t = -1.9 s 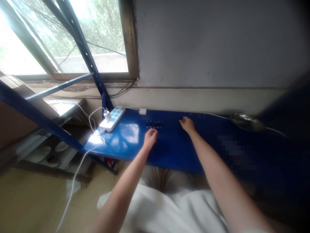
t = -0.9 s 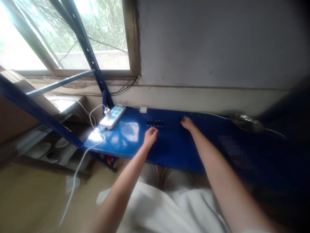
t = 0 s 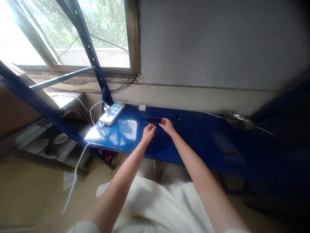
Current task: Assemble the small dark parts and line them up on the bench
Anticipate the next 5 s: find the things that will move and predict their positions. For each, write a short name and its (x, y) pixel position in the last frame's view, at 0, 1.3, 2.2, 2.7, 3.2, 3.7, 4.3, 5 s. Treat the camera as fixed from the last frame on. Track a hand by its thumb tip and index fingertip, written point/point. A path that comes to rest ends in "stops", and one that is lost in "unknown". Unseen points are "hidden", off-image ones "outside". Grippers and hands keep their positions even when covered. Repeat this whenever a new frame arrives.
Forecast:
small dark part: (160, 120) (171, 122) (157, 128) (165, 127) (159, 128) (157, 128) (166, 126) (177, 121)
right hand: (159, 124)/(160, 120) (169, 125)/(170, 122) (159, 129)/(157, 128) (167, 125)/(164, 130) (160, 128)/(159, 129) (157, 131)/(156, 130) (163, 126)/(163, 128) (175, 120)/(176, 123)

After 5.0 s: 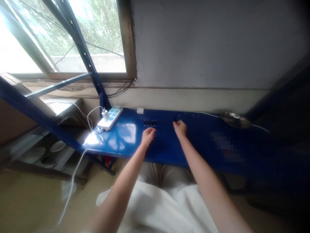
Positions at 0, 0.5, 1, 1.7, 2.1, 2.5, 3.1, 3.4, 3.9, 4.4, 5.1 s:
small dark part: (155, 123) (155, 123) (155, 123) (155, 123) (156, 124) (155, 124) (152, 120) (150, 119) (158, 112) (166, 120) (169, 130)
left hand: (155, 130)/(156, 132) (155, 130)/(156, 132) (155, 130)/(156, 132) (155, 130)/(156, 132) (154, 130)/(156, 132) (154, 130)/(156, 132) (152, 128)/(154, 130) (153, 129)/(155, 131) (153, 129)/(155, 131) (163, 125)/(164, 120) (145, 133)/(146, 129)
right hand: (173, 122)/(175, 125) (174, 122)/(175, 123) (176, 123)/(178, 123) (169, 126)/(169, 124) (155, 128)/(156, 125) (156, 126)/(156, 126) (159, 118)/(157, 113) (152, 120)/(147, 118) (158, 114)/(158, 112) (163, 121)/(162, 120) (166, 128)/(166, 128)

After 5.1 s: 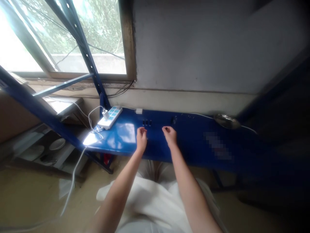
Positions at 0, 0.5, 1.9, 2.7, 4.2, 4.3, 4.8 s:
left hand: (144, 132)/(144, 129) (142, 139)/(143, 140) (167, 134)/(165, 133) (169, 129)/(168, 129) (168, 133)/(165, 134) (168, 133)/(165, 133) (172, 128)/(170, 126)
right hand: (163, 128)/(163, 128) (166, 126)/(167, 127) (165, 127)/(162, 128) (171, 126)/(169, 129) (174, 125)/(174, 126) (174, 125)/(174, 125) (183, 127)/(182, 126)

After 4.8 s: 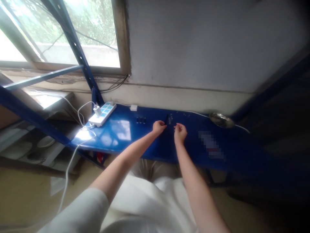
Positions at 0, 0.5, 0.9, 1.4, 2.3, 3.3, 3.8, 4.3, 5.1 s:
small dark part: (144, 120) (144, 120) (144, 120) (144, 120) (144, 119) (152, 123) (150, 123) (151, 121) (148, 119)
left hand: (166, 126)/(165, 125) (166, 124)/(165, 123) (167, 124)/(165, 123) (159, 125)/(159, 121) (143, 124)/(146, 118) (152, 121)/(153, 122) (147, 118)/(145, 126) (150, 120)/(152, 117) (151, 120)/(150, 117)
right hand: (177, 126)/(176, 124) (175, 128)/(174, 126) (176, 128)/(174, 126) (176, 128)/(174, 126) (176, 128)/(174, 126) (159, 120)/(158, 130) (157, 119)/(156, 128) (160, 118)/(158, 127) (156, 123)/(154, 121)

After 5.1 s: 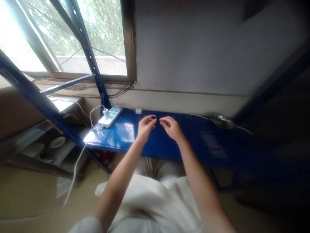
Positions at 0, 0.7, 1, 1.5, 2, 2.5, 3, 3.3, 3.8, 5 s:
small dark part: (154, 118) (156, 123) (156, 125) (156, 126) (165, 127) (169, 126) stops
small dark part: (146, 121) (146, 121) (146, 121) (146, 121) (146, 121) (146, 121) (146, 121) (146, 121) (146, 121) (154, 109)
small clear cap: (160, 120) (174, 130) (173, 128) stops
left hand: (157, 119)/(155, 117) (159, 125)/(158, 124) (159, 126)/(158, 126) (159, 128)/(158, 126) (166, 129)/(164, 127) (171, 126)/(170, 125) (170, 127)/(168, 126) (170, 128)/(167, 127) (155, 119)/(156, 117) (153, 107)/(151, 112)
right hand: (160, 122)/(159, 121) (174, 130)/(174, 131) (173, 128)/(174, 129) (172, 127)/(173, 127) (179, 126)/(180, 124) (180, 128)/(180, 127) (180, 128)/(179, 127) (180, 128)/(179, 127) (180, 128)/(179, 127) (177, 123)/(176, 125)

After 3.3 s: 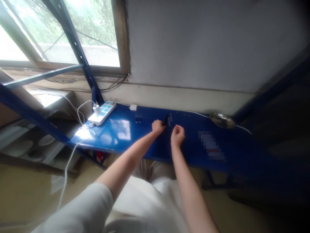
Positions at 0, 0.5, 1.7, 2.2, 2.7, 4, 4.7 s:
small dark part: (140, 120) (140, 120) (148, 106) (146, 115) (147, 115) (147, 117) (146, 115)
small clear cap: hidden hidden (153, 108) hidden hidden (153, 118) (150, 118)
left hand: (166, 126)/(163, 125) (150, 117)/(151, 115) (146, 104)/(145, 109) (146, 113)/(146, 119) (143, 109)/(143, 121) (143, 112)/(143, 122) (144, 114)/(145, 110)
right hand: (177, 127)/(176, 126) (176, 127)/(176, 126) (173, 123)/(172, 124) (157, 110)/(154, 122) (155, 108)/(154, 122) (156, 112)/(154, 124) (151, 114)/(151, 120)

